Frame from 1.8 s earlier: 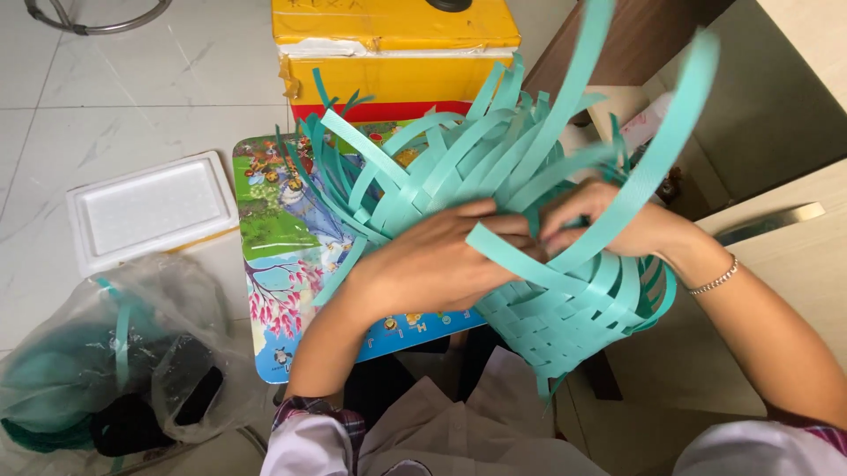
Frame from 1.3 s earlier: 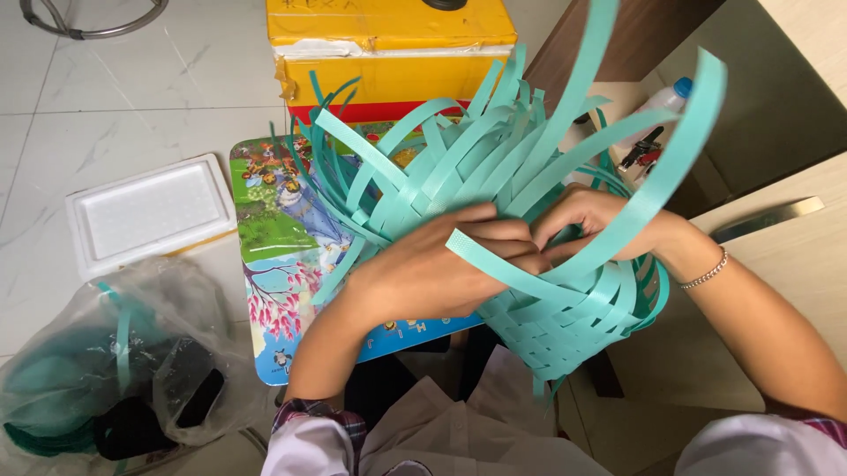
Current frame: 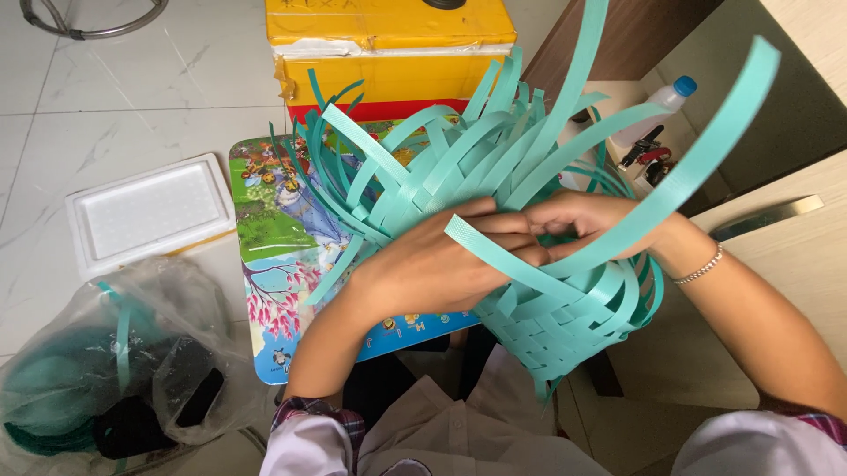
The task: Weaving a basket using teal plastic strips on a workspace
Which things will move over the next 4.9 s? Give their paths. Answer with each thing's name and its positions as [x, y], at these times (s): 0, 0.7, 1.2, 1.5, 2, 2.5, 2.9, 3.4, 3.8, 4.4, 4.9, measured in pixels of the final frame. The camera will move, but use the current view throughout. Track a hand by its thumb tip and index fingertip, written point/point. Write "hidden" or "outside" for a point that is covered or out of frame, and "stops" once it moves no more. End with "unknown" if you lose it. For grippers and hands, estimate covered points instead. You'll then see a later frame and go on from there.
teal woven plastic-strip basket: [510, 238] [515, 240] [512, 236] [517, 226] [509, 226] [517, 230] [520, 228] [528, 234] [541, 233] stops
left hand: [503, 254]/[523, 260] [503, 253]/[527, 258] [478, 240]/[505, 253] [484, 235]/[499, 245] [489, 233]/[517, 234] [497, 222]/[517, 230] [504, 220]/[510, 236] [534, 245]/[528, 256] [567, 279]/[569, 288] [532, 294]/[549, 293] [511, 292]/[551, 295]
right hand: [532, 258]/[549, 256] [540, 251]/[512, 247] [682, 260]/[687, 262] [514, 293]/[527, 284] [506, 353]/[524, 354] [820, 354]/[761, 358] [797, 434]/[744, 410] [563, 370]/[538, 404] [562, 323]/[542, 352] [573, 306]/[539, 345] [651, 306]/[628, 294]

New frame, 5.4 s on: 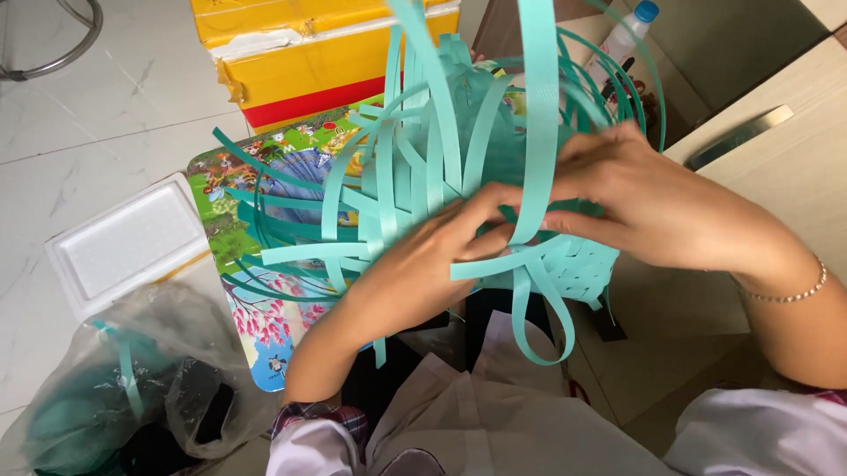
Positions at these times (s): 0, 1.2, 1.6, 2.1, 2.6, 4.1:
teal woven plastic-strip basket: [476, 201] [472, 187] [477, 180] [486, 171] [471, 169] [469, 180]
left hand: [473, 260]/[525, 221] [467, 197]/[473, 192] [463, 200]/[484, 186] [485, 191]/[482, 191] [472, 186]/[480, 171] [465, 225]/[479, 202]
right hand: [536, 229]/[519, 230] [577, 283]/[587, 271] [460, 289]/[474, 277] [468, 267]/[515, 261] [468, 271]/[482, 248] [506, 348]/[493, 340]

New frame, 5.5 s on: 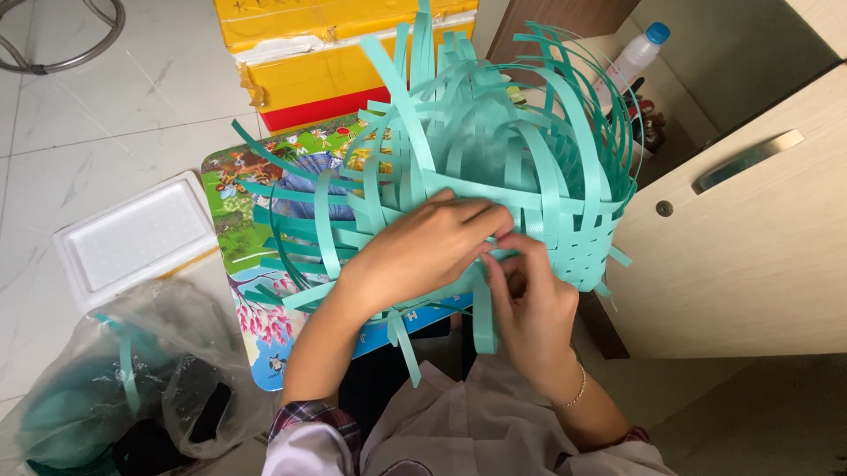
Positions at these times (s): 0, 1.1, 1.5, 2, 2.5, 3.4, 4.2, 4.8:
teal woven plastic-strip basket: [483, 192] [480, 206] [483, 215] [489, 215] [505, 190] [508, 187] [510, 174] [510, 168]
left hand: [480, 246]/[500, 234] [510, 292]/[533, 258] [514, 299]/[515, 285] [515, 253]/[519, 259] [503, 208]/[501, 225] [503, 194]/[550, 190] [448, 142]/[440, 100] [457, 161]/[439, 92]
right hand: [489, 259]/[501, 251] [511, 207]/[505, 222] [522, 248]/[530, 248] [527, 238]/[535, 235] [527, 183]/[516, 203] [532, 182]/[521, 202] [545, 132]/[535, 142] [540, 82]/[533, 82]

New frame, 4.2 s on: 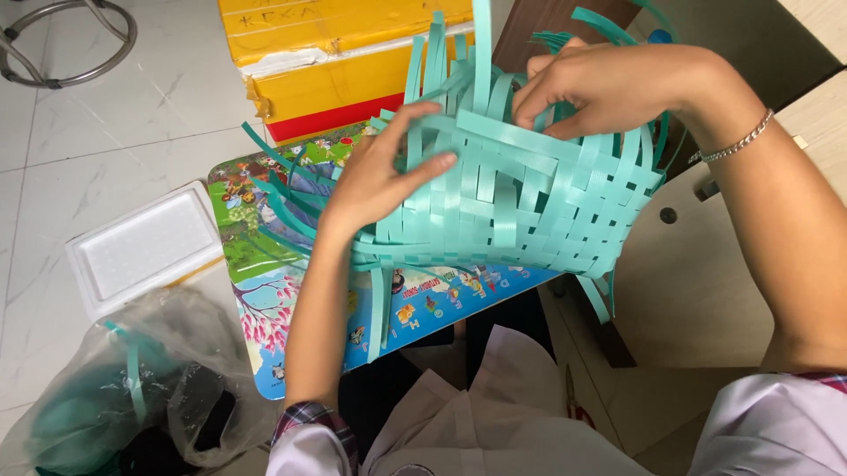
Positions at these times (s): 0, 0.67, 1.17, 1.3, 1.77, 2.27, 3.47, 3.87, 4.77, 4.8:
teal woven plastic-strip basket: [510, 185] [508, 180] [504, 189] [497, 195] [488, 204] [458, 205] [477, 223] [484, 226] [483, 243] [484, 247]
left hand: [447, 154]/[440, 113] [455, 173]/[437, 106] [428, 159]/[401, 90] [400, 158]/[325, 93] [503, 203]/[489, 144] [466, 185]/[458, 172] [481, 276]/[469, 260] [488, 270]/[473, 257] [469, 445]/[456, 446] [471, 422]/[465, 423]
right hand: [544, 143]/[535, 153] [537, 95]/[531, 94] unknown

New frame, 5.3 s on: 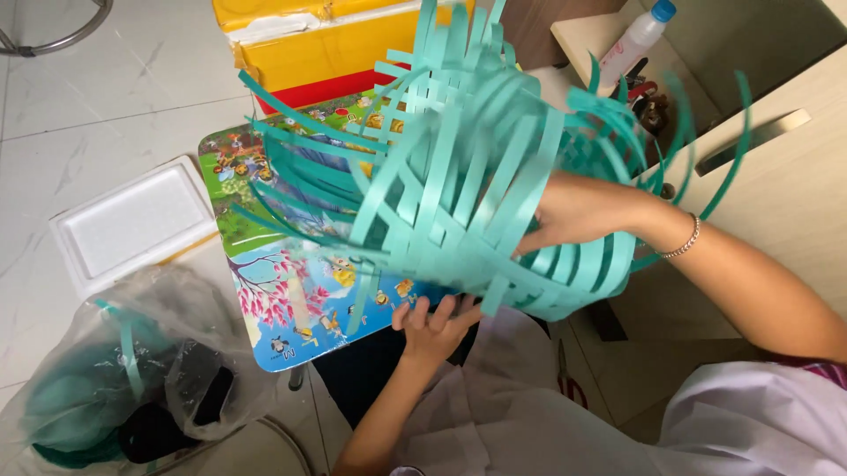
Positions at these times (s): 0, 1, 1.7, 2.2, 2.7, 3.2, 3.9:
teal woven plastic-strip basket: [490, 192] [498, 147] [496, 139] [539, 130] [526, 136] [528, 139] [544, 157]
left hand: [471, 299]/[500, 308] [485, 229]/[527, 220] [481, 224]/[521, 206] [533, 164]/[554, 149] [477, 150]/[475, 148] [537, 185]/[570, 168] [561, 214]/[551, 217]
right hand: [503, 253]/[483, 239] [513, 127]/[476, 115] [601, 95]/[560, 98] [663, 142]/[619, 141] [720, 120]/[687, 110] [722, 149]/[695, 129] [594, 303]/[566, 317]

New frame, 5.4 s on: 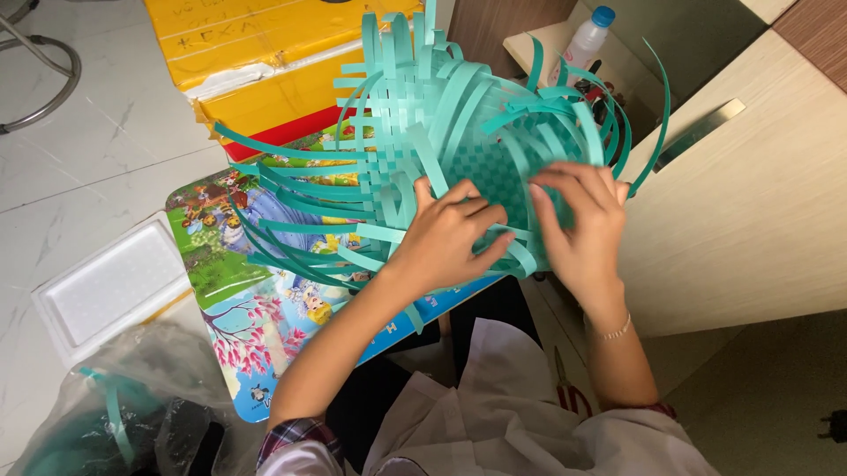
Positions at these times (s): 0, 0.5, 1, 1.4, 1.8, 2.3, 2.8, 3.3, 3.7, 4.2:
teal woven plastic-strip basket: [476, 178] [479, 176] [472, 174] [450, 162] [438, 163] [435, 169] [434, 166] [441, 165] [447, 164] [449, 155]
left hand: [506, 231]/[498, 228] [495, 214]/[509, 209] [482, 226]/[507, 219] [374, 162]/[357, 148] [358, 183]/[352, 189] [320, 149]/[314, 176] [390, 184]/[394, 163] [432, 189]/[427, 157] [421, 241]/[376, 233] [391, 227]/[331, 220]
right hand: [531, 186]/[535, 186] [506, 254]/[506, 254] [512, 188]/[522, 199] [511, 120]/[512, 137] [504, 102]/[513, 123] [497, 103]/[496, 127] [500, 130]/[488, 131] [410, 185]/[439, 89] [414, 156]/[422, 89] [504, 97]/[579, 1]

